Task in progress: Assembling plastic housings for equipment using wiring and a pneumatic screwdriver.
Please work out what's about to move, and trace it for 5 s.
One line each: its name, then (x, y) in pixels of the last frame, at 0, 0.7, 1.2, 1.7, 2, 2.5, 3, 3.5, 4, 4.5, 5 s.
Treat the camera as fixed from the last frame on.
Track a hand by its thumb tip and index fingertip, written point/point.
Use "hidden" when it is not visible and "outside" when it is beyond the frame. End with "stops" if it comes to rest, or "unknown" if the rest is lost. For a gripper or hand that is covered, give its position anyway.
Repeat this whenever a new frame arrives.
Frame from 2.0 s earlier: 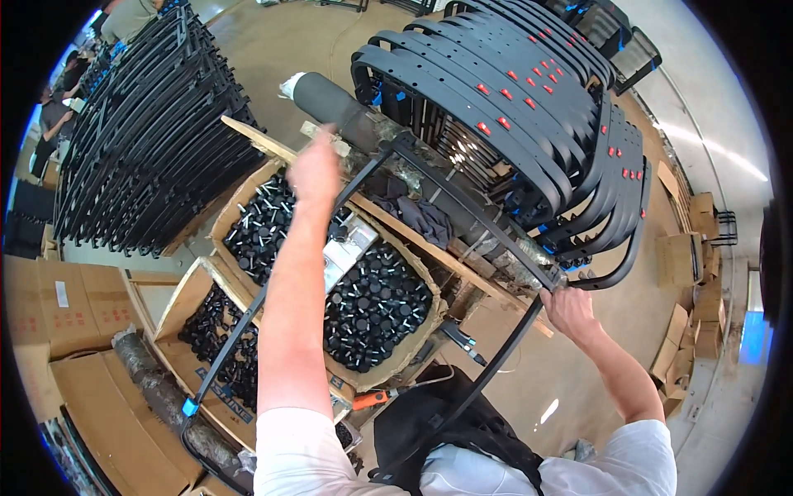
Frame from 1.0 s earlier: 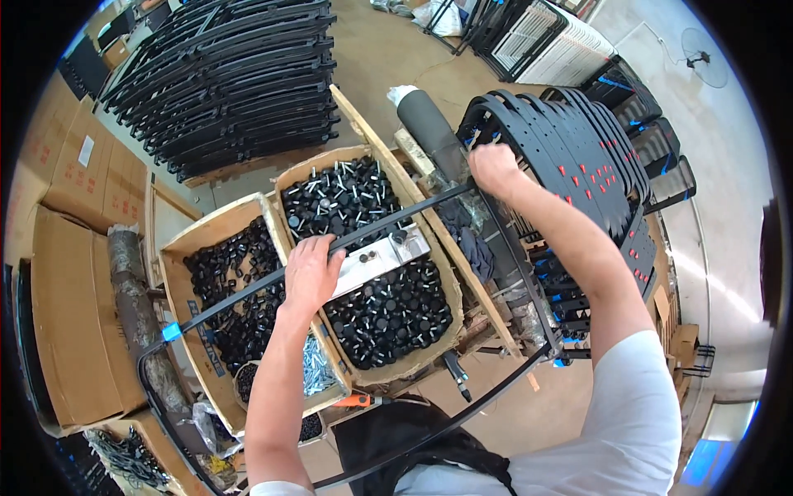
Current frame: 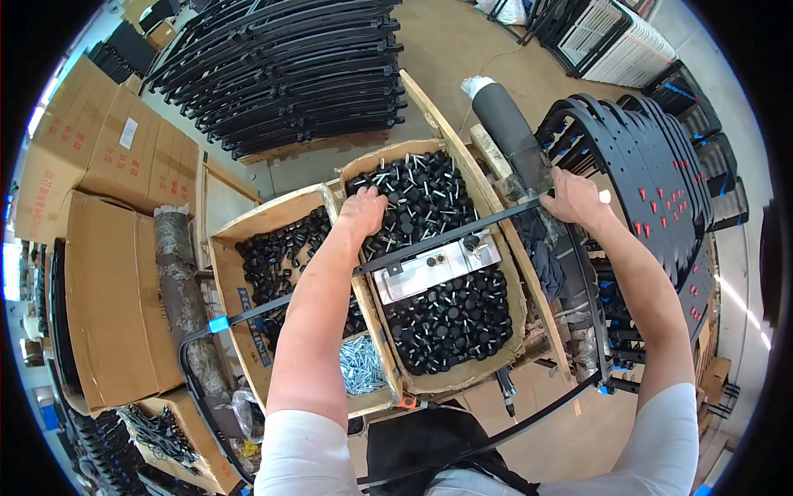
black tubular metal frame with blue tape: (378, 262) (385, 262) (382, 260) (368, 260) (367, 264) (371, 259) (377, 257) (369, 261) (361, 268) (344, 273) (344, 273)
black round-headed knob screw: hidden hidden (375, 216) (334, 218) (333, 225) (338, 221) (344, 220) (339, 224) (340, 223) (373, 274) (376, 249)
left hand: (373, 217)/(384, 205) (389, 212)/(382, 202) (376, 217)/(369, 213) (336, 230)/(327, 231) (340, 233)/(332, 233) (343, 230)/(336, 230) (341, 232)/(334, 232) (345, 231)/(338, 232) (343, 239)/(340, 236) (364, 309)/(375, 307) (363, 417)/(367, 404)
right hand: (546, 191)/(558, 185) (546, 190)/(561, 183) (548, 186)/(570, 192) (550, 195)/(569, 202) (554, 184)/(570, 204) (549, 184)/(567, 197) (546, 181)/(566, 193) (550, 186)/(566, 199) (488, 205)/(487, 179) (385, 282)/(372, 266) (374, 258)/(366, 240)

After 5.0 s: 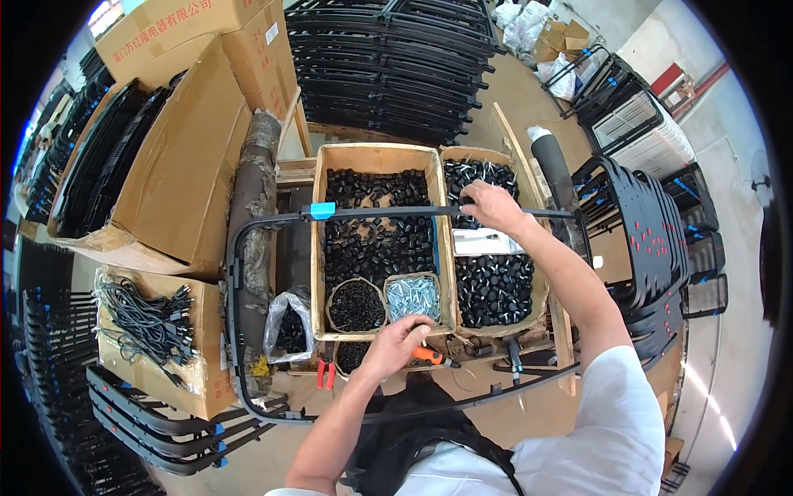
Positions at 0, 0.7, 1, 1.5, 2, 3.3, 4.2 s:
black tubular metal frame with blue tape: (440, 211) (439, 213) (460, 215) (451, 218) (453, 214) (440, 217) (428, 223)
black round-headed knob screw: (421, 327) (448, 402) (471, 405) hidden hidden (492, 401) (488, 400)
left hand: (427, 332)/(427, 325) (448, 411)/(453, 394) (469, 417)/(473, 400) (476, 413)/(488, 402) (478, 409)/(486, 401) (491, 406)/(492, 399) (489, 405)/(493, 394)
right hand: (464, 208)/(461, 195) (451, 190)/(466, 190) (442, 185)/(444, 176) (454, 201)/(455, 196) (458, 200)/(465, 197) (480, 201)/(479, 193) (475, 198)/(476, 194)

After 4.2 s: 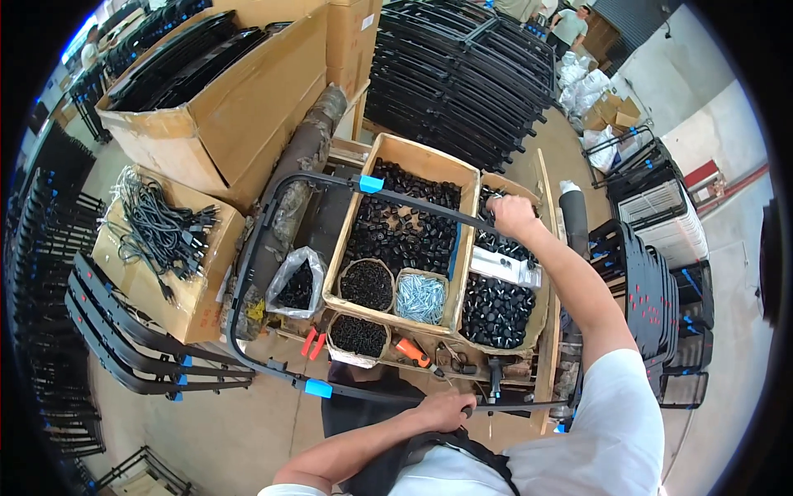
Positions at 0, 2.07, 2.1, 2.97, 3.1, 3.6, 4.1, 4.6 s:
black power cord with wire leads: hidden (165, 238) (170, 238) (103, 273) (161, 296) hidden (315, 365) (305, 348)
left hand: (467, 415)/(472, 407) (165, 235)/(162, 241) (167, 234)/(165, 238) (88, 258)/(99, 249) (152, 294)/(160, 283) unknown
right hand: (506, 222)/(506, 220) (471, 407)/(490, 405) (477, 407)/(493, 403) (491, 421)/(497, 415) (486, 416)/(490, 409) (488, 413)/(492, 402) (487, 415)/(489, 409) (469, 403)/(481, 394)

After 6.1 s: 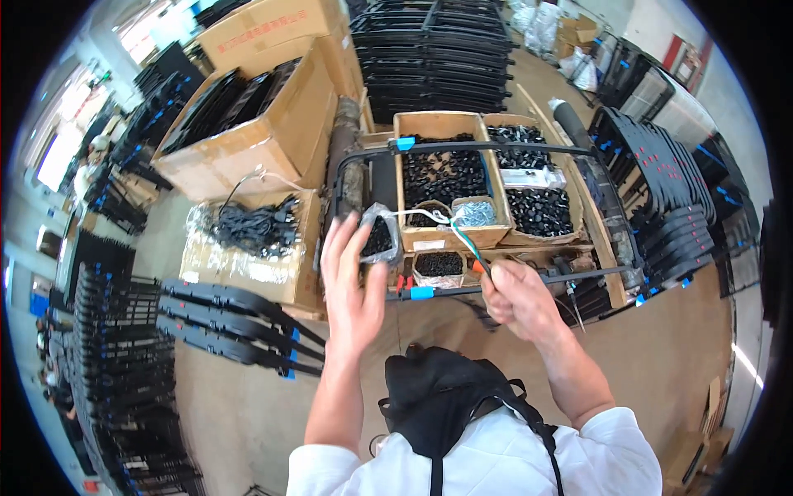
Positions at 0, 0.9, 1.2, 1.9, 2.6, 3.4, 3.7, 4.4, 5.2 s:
black power cord with wire leads: (489, 275) (451, 336) (428, 339) (390, 343) (392, 342) (387, 340) (386, 341) (379, 328) (378, 316)
left hand: (385, 268)/(372, 232) (428, 329)/(439, 316) (396, 322)/(411, 320) (372, 318)/(384, 319) (373, 317)/(382, 319) (371, 317)/(379, 320) (371, 319)/(378, 321) (389, 357)/(391, 347) (373, 349)/(381, 347)
right hand: (500, 265)/(492, 290) (461, 341)/(466, 344) (433, 337)/(441, 351) (393, 344)/(401, 359) (395, 341)/(399, 355) (392, 343)/(394, 357) (391, 344)/(393, 358) (379, 325)/(376, 338) (397, 242)/(394, 251)

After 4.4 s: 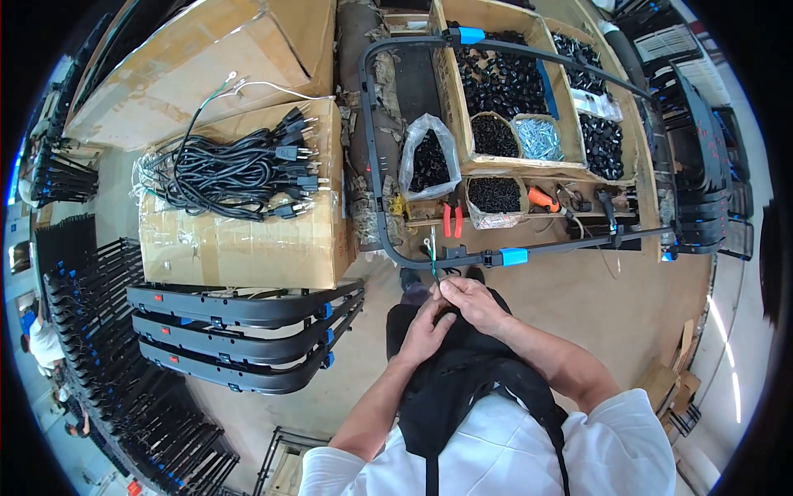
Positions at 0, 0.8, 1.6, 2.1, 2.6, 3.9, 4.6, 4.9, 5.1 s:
black power cord with wire leads: (437, 283) (436, 272) (429, 252) (426, 255) (434, 252) (431, 284) (418, 290) stops
small black plastic cord clip: hidden hidden hidden hidden (431, 138) (430, 280) (426, 278) stops
left hand: (452, 317)/(450, 303) (431, 308)/(437, 303) (426, 278)/(435, 279) (429, 274)/(437, 276) (439, 271)/(445, 271) (428, 280)/(427, 280) (425, 281)/(427, 277) (426, 283)/(431, 285) (424, 284)/(430, 285)
right hand: (444, 285)/(437, 298) (460, 170)/(453, 181) (395, 209)/(408, 211) (424, 155)/(430, 159) (442, 145)/(441, 141) (446, 281)/(437, 268) (439, 281)/(430, 274) (434, 288)/(421, 284) (434, 285)/(426, 282)

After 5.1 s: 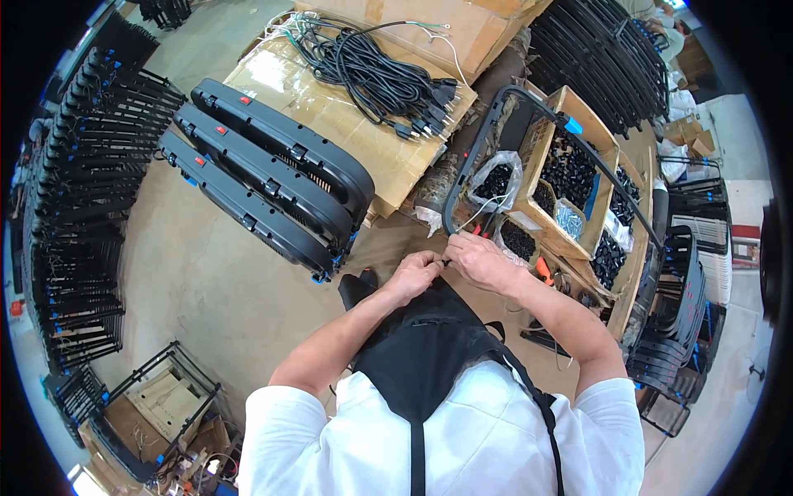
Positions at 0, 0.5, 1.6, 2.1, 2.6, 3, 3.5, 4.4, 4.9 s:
black power cord with wire leads: (446, 262) (448, 265) (460, 264) (460, 256) (481, 267) (481, 267) (481, 267) hidden hidden
red-handled pliers: (478, 228) (478, 228) (474, 299) (478, 304) (474, 300) (461, 293) (464, 297) (477, 249) (479, 245)
black power cord with wire leads: hidden hidden hidden hidden hidden hidden hidden (368, 100) (337, 118)
left hand: (442, 265)/(443, 270) (435, 272)/(432, 274) (444, 267)/(447, 275) (437, 261)/(443, 266) (467, 216)/(460, 212) (480, 232)/(464, 224) (484, 229)/(468, 223) (370, 26)/(358, 18) (302, 48)/(285, 53)
right hand: (457, 265)/(453, 259) (454, 288)/(464, 274) (451, 318)/(466, 292) (449, 320)/(471, 280) (444, 314)/(473, 280) (434, 301)/(465, 272) (433, 303)/(451, 270) (453, 250)/(456, 259) (458, 262)/(454, 264)

